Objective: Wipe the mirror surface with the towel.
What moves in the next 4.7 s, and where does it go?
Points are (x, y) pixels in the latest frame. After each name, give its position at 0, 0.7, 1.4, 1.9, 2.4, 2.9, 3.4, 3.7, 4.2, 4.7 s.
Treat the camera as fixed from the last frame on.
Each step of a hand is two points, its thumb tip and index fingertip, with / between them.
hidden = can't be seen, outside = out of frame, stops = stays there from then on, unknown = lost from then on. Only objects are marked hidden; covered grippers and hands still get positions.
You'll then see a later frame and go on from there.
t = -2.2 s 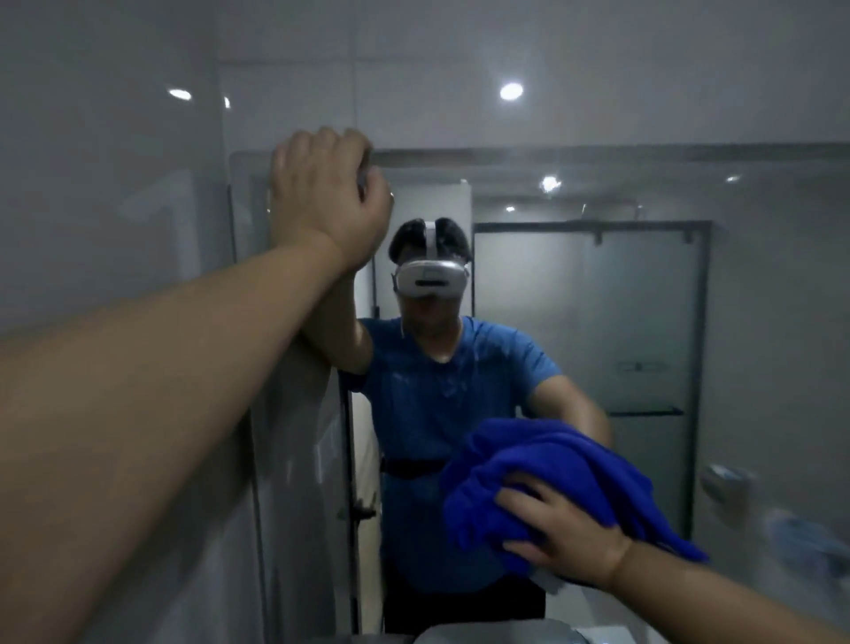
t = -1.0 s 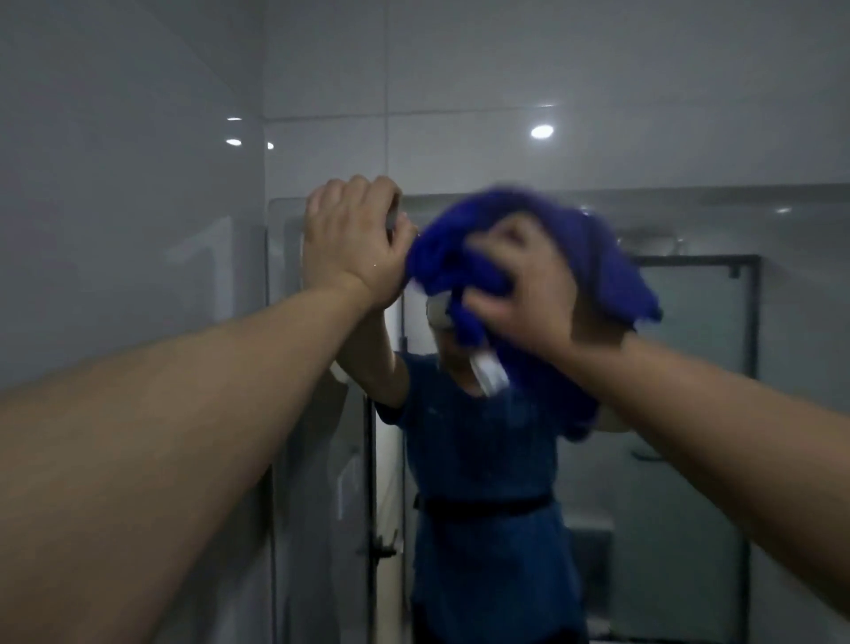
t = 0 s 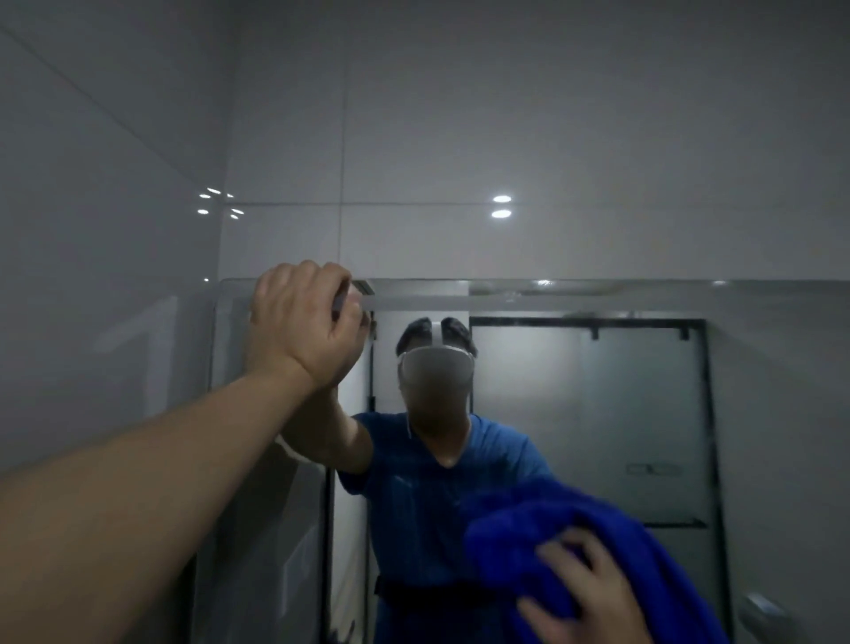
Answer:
blue towel: (584, 564) (494, 320) (840, 331) (583, 324) (496, 409) (715, 344) (776, 335) (756, 346) (575, 542) (519, 479)
left hand: (349, 292)/(340, 289) (346, 287)/(342, 297) (346, 292)/(338, 295) (348, 288)/(341, 296) (343, 286)/(339, 299) (349, 292)/(337, 293) (349, 288)/(335, 298) (355, 285)/(337, 293) (567, 306)/(548, 380) (534, 375)/(536, 396)
right hand: (501, 578)/(508, 529) (415, 282)/(445, 284) (785, 253)/(795, 292) (504, 265)/(528, 282) (426, 418)/(428, 354) (652, 292)/(665, 287) (708, 273)/(728, 280) (695, 281)/(699, 292) (553, 397)/(530, 392) (555, 392)/(494, 458)

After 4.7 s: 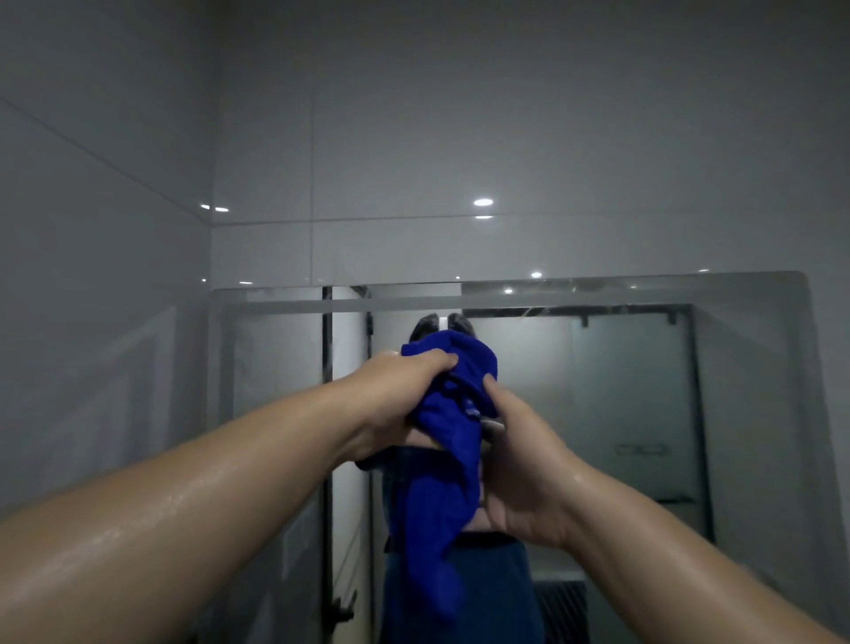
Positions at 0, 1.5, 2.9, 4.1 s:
blue towel: (445, 445) (576, 292) (677, 390) (785, 414)
left hand: (457, 363)/(462, 380) (359, 376)/(359, 370) (552, 326)/(552, 289) (566, 327)/(554, 288)
right hand: (474, 377)/(430, 430) (543, 258)/(565, 250) (659, 393)/(657, 364) (747, 398)/(772, 376)

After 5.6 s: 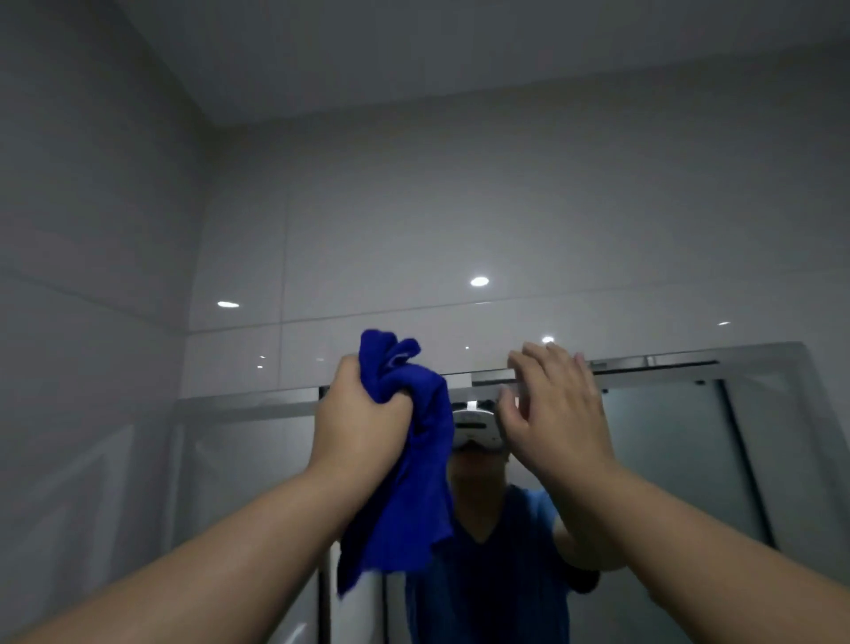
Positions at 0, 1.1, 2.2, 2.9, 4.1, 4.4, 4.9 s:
blue towel: (401, 458) (248, 414) (273, 454) (596, 376) (239, 498) (306, 618) (280, 437)
left hand: (395, 391)/(387, 366) (276, 392)/(253, 368) (292, 470)/(267, 414) (653, 393)/(626, 342) (263, 502)/(221, 460) (352, 637)/(309, 566) (313, 428)/(272, 394)
right hand: (508, 394)/(511, 362) (529, 401)/(524, 366) (545, 413)/(537, 377) (683, 366)/(675, 376) (518, 449)/(508, 424) (459, 490)/(463, 476) (464, 467)/(457, 440)

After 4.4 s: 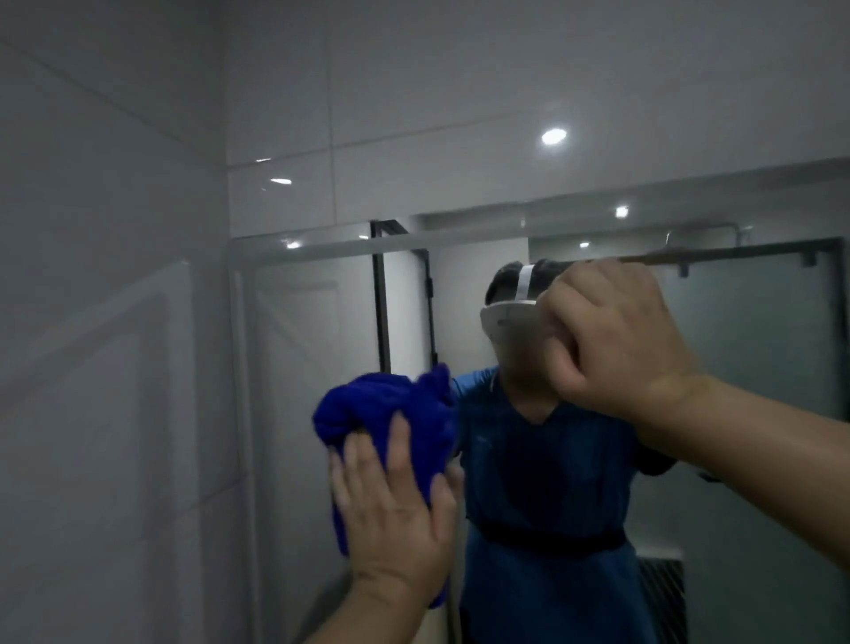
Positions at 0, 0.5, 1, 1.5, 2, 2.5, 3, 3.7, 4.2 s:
blue towel: (388, 451) (344, 273) (457, 472) (278, 409) (302, 642) (458, 565) (473, 359) (736, 473) (741, 339)
left hand: (434, 471)/(387, 406) (381, 264)/(331, 224) (473, 532)/(487, 463) (304, 412)/(245, 379) (334, 631)/outside outside/(467, 562) (531, 365)/(462, 312) (665, 450)/(625, 446) (495, 377)/(485, 315)
right hand: (559, 334)/(563, 319) (570, 304)/(558, 277) (549, 338)/(516, 282) (536, 338)/(514, 278) (531, 342)/(511, 280) (548, 337)/(517, 281) (571, 320)/(564, 285) (706, 451)/(740, 384) (602, 352)/(630, 273)

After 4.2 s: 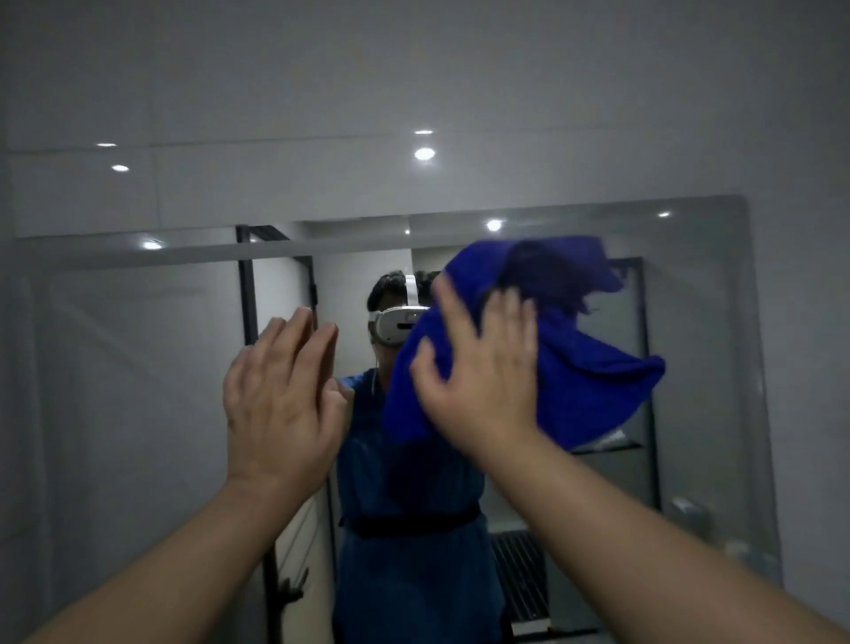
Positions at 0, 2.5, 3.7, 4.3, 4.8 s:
blue towel: (521, 343) (703, 449) (626, 238) (693, 238) (374, 250)
left hand: (329, 385)/(321, 325) (329, 393)/(317, 327) (332, 396)/(320, 334) (199, 337)/(191, 284) (202, 347)/(177, 275)
right hand: (422, 356)/(445, 288) (667, 429)/(686, 369) (583, 184)/(595, 190) (652, 159)/(666, 183) (329, 193)/(353, 212)

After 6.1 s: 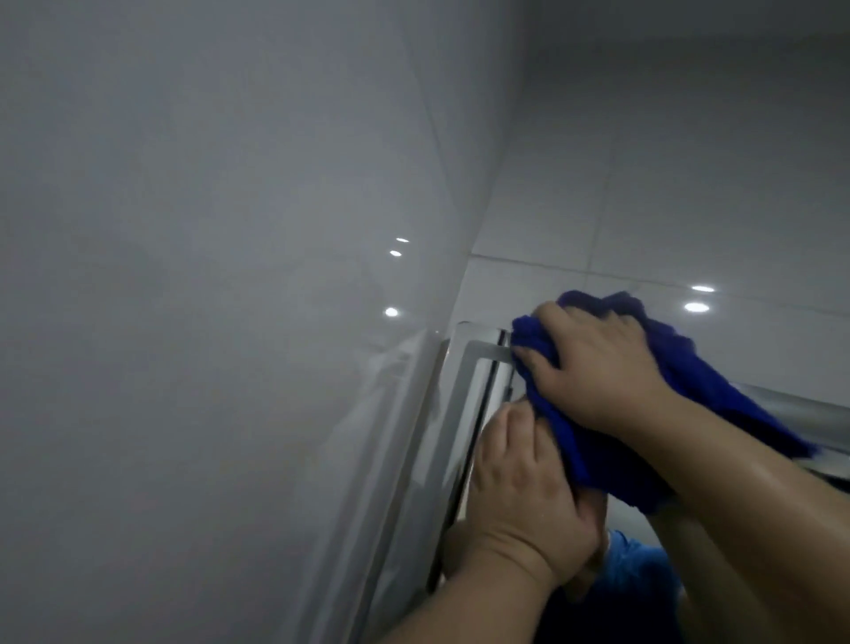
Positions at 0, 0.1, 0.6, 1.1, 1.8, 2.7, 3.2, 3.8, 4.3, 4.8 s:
blue towel: (631, 396) (561, 362) (689, 438) outside outside outside outside outside outside outside
left hand: (589, 483)/(545, 414) (576, 477)/(536, 431) (559, 476)/(538, 417) (706, 503)/(683, 451) outside outside outside outside outside outside
right hand: (522, 346)/(542, 342) (464, 334)/(481, 317) (634, 358)/(668, 370) outside outside outside outside outside outside outside

